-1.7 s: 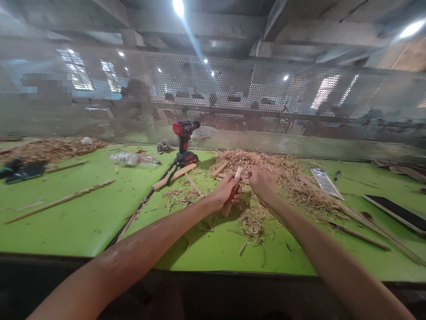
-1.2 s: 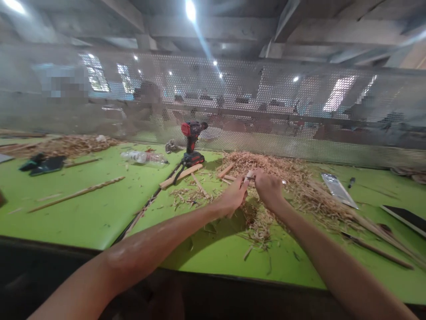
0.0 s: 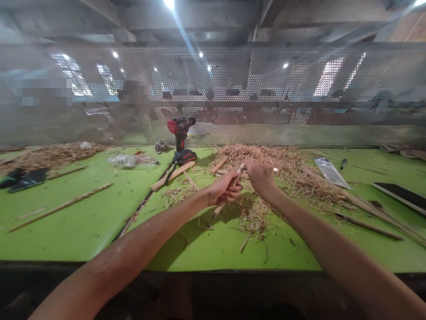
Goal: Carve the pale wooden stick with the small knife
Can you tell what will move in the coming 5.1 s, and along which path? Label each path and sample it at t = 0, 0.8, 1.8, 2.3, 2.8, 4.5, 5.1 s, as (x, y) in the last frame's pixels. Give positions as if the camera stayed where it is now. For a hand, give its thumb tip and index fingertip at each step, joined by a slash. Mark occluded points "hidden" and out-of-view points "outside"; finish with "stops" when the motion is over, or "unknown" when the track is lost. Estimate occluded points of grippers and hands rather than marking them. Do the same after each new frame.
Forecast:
left hand: (244, 178)/(238, 187) (240, 173)/(236, 182) (242, 172)/(236, 181) (250, 172)/(254, 178) (242, 177)/(239, 189) (242, 173)/(239, 185) (242, 173)/(240, 187)
right hand: (253, 164)/(251, 165) (246, 168)/(245, 170) (250, 162)/(250, 165) (250, 165)/(247, 167) (266, 161)/(265, 161) (246, 168)/(245, 171) (249, 165)/(247, 168)

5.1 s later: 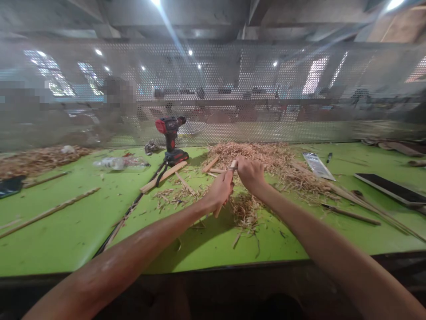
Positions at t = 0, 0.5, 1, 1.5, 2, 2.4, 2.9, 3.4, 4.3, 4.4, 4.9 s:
pale wooden stick: (225, 188) (235, 201) (221, 186) (225, 188) (223, 186) (223, 185) (218, 184) (222, 188) stops
small carving knife: (236, 168) (235, 166) (234, 164) (236, 165) (234, 169) (234, 166) (245, 157) (232, 169) stops
left hand: (233, 170)/(231, 184) (243, 183)/(237, 197) (230, 168)/(229, 179) (235, 169)/(231, 179) (233, 168)/(232, 176) (235, 167)/(231, 175) (231, 167)/(229, 177) (231, 170)/(226, 183) (233, 168)/(227, 182) stops
right hand: (240, 163)/(238, 165) (262, 152)/(260, 155) (238, 162)/(237, 165) (243, 162)/(241, 164) (235, 167)/(237, 169) (238, 162)/(238, 164) (246, 159)/(245, 161) (236, 168)/(234, 171) (238, 164)/(238, 167) (236, 167)/(235, 170) (239, 168)/(237, 171)

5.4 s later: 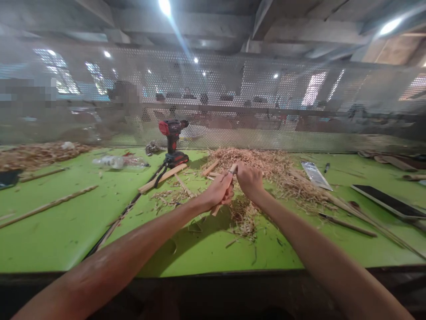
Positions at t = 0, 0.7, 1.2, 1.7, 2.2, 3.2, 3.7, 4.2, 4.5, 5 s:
pale wooden stick: (225, 189) (226, 192) (225, 192) (226, 192) (227, 193) (223, 191) (224, 192) (232, 194) (224, 190) (227, 192)
left hand: (235, 174)/(231, 182) (238, 178)/(235, 186) (235, 176)/(231, 184) (234, 177)/(232, 185) (237, 178)/(234, 186) (235, 175)/(231, 184) (236, 177)/(232, 185) (242, 183)/(241, 191) (233, 175)/(232, 183) (238, 177)/(235, 183)
right hand: (238, 167)/(237, 170) (249, 163)/(248, 166) (237, 172)/(236, 174) (237, 170)/(237, 172) (241, 169)/(240, 169) (237, 172)/(236, 175) (239, 172)/(238, 173) (260, 165)/(258, 168) (237, 171)/(236, 173) (242, 167)/(240, 169)

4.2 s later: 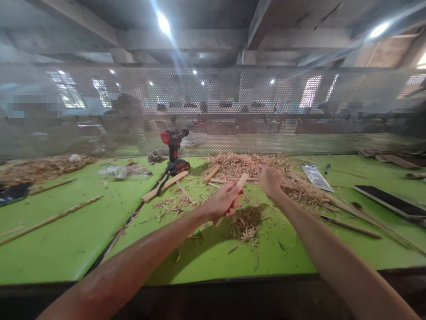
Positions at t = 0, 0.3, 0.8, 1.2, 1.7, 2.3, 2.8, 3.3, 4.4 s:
pale wooden stick: (232, 198) (224, 194) (226, 197) (230, 199) (224, 195) (227, 199) (226, 197) (227, 201) (225, 196)
left hand: (241, 187)/(240, 195) (232, 180)/(231, 188) (236, 182)/(234, 188) (240, 187)/(238, 193) (232, 180)/(230, 188) (240, 185)/(240, 197) (236, 180)/(232, 189) (238, 185)/(233, 191) (234, 183)/(231, 188)
right hand: (258, 169)/(257, 172) (236, 175)/(236, 177) (240, 172)/(239, 174) (255, 167)/(254, 172) (237, 175)/(235, 178) (254, 167)/(254, 170) (238, 179)/(238, 182) (241, 175)/(240, 177) (239, 177)/(238, 180)

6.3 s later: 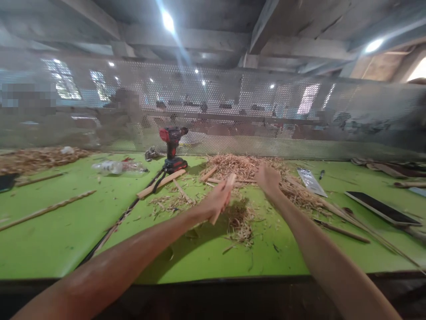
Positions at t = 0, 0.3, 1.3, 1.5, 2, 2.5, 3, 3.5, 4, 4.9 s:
pale wooden stick: (223, 198) (219, 193) (225, 201) (225, 201) (231, 202) (224, 199) (225, 199) (240, 210) (214, 190) (208, 185)
small carving knife: (233, 177) (233, 176) (234, 180) (233, 181) (247, 182) (235, 175) (236, 175) (237, 175) (239, 175) (220, 172)
left hand: (235, 188)/(232, 197) (228, 179)/(224, 189) (235, 183)/(231, 195) (234, 183)/(231, 193) (239, 190)/(238, 198) (236, 184)/(232, 195) (235, 185)/(232, 195) (249, 199)/(246, 207) (225, 176)/(227, 180) (215, 173)/(218, 169)
right hand: (257, 171)/(256, 174) (236, 174)/(236, 177) (238, 177)/(237, 180) (237, 177)/(236, 181) (250, 173)/(249, 177) (234, 179)/(233, 179) unknown

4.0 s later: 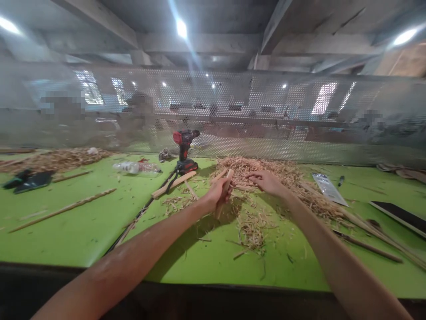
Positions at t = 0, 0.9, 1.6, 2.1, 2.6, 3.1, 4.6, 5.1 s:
small carving knife: (249, 178) (231, 175) (232, 175) (234, 173) (233, 174) (233, 176) (235, 175) (251, 172)
left hand: (236, 179)/(237, 183) (225, 175)/(228, 172) (228, 176)/(232, 173) (229, 175)/(231, 175) (232, 175)/(232, 178) (231, 176)/(232, 179) (232, 176)/(234, 177) (224, 172)/(226, 173)
right hand: (253, 175)/(251, 178) (237, 178)/(233, 178) (240, 178)/(234, 174) (241, 176)/(235, 173) unknown

